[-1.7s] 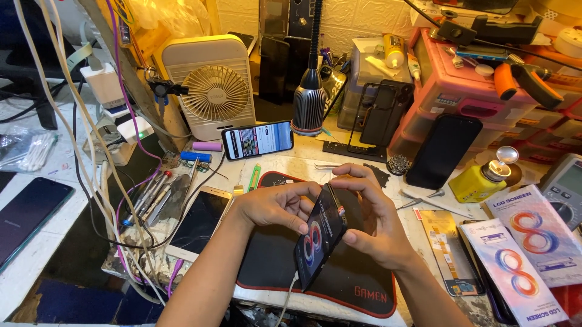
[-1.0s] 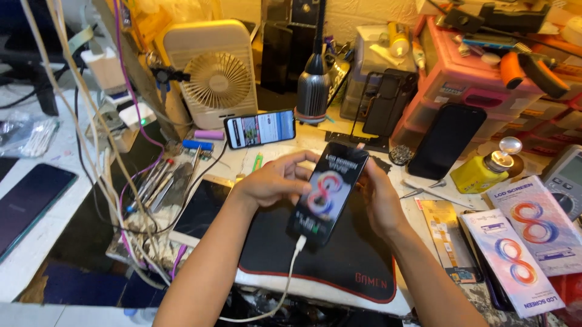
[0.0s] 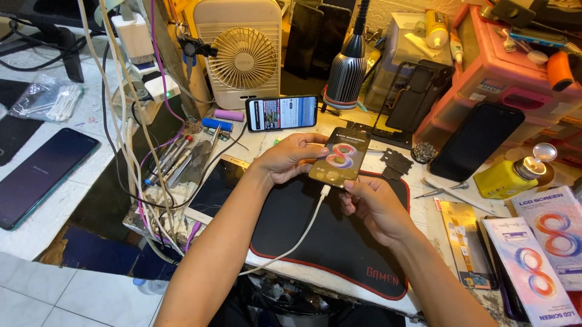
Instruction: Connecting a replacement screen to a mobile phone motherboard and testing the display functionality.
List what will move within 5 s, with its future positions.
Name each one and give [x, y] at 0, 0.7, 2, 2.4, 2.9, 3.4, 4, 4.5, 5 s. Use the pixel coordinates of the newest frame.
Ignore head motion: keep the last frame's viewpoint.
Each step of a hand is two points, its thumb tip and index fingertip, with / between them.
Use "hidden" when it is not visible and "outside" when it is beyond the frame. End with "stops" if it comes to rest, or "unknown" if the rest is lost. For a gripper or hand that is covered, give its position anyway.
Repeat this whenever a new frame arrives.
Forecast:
black phone with printed LCD screen film: [340, 158] [342, 154] [342, 156] [343, 155] [344, 155] [345, 158] [348, 148] [352, 153] [337, 160]
white charging cable: [298, 243] [302, 247] [308, 247] [308, 246] [310, 246] [309, 249] [313, 245] [316, 250] [311, 258]
left hand: [326, 148]/[332, 141] [324, 167]/[334, 139] [320, 187]/[330, 135] [324, 187]/[330, 135] [326, 188]/[332, 134] [322, 192]/[334, 138] [322, 192]/[334, 123] [326, 195]/[338, 123] [315, 125]/[354, 145]
right hand: [344, 180]/[347, 194] [342, 183]/[346, 193] [336, 188]/[347, 196] [336, 187]/[347, 196] [330, 187]/[345, 195] [341, 195]/[351, 203] [360, 167]/[343, 181] [370, 160]/[346, 159] [355, 167]/[335, 157]

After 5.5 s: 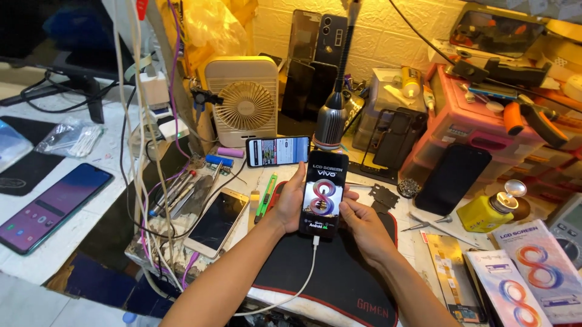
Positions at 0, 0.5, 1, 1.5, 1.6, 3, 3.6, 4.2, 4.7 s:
left hand: [306, 161]/[345, 180] [301, 163]/[339, 184] [297, 158]/[337, 184] [299, 159]/[335, 176] [299, 159]/[336, 176] [301, 158]/[338, 178] [311, 166]/[340, 182] [315, 165]/[352, 194] [315, 164]/[348, 192]
right hand: [340, 203]/[325, 199] [337, 221]/[330, 228] [339, 216]/[330, 221] [342, 214]/[344, 207] [341, 216]/[342, 214] [339, 222]/[345, 217] [345, 215]/[350, 214] [347, 218]/[352, 215] [354, 208]/[359, 192]

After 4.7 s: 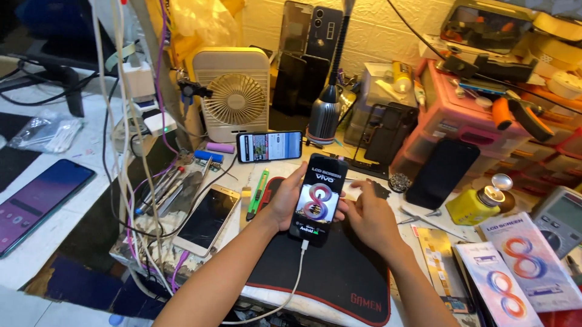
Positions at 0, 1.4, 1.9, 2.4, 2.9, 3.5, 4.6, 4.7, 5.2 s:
white charging cable: [293, 293] [293, 293] [300, 281] [300, 283] [301, 286] [297, 292] [291, 297] stops
left hand: [308, 162]/[341, 190] [310, 162]/[339, 187] [311, 164]/[342, 191] [311, 167]/[344, 193] [313, 166]/[347, 196] stops
right hand: [347, 206]/[351, 189] [339, 213]/[340, 207] [344, 215]/[342, 211] [497, 218]/[492, 202] [495, 221]/[491, 199] [503, 213]/[504, 193] [352, 195]/[342, 173] stops

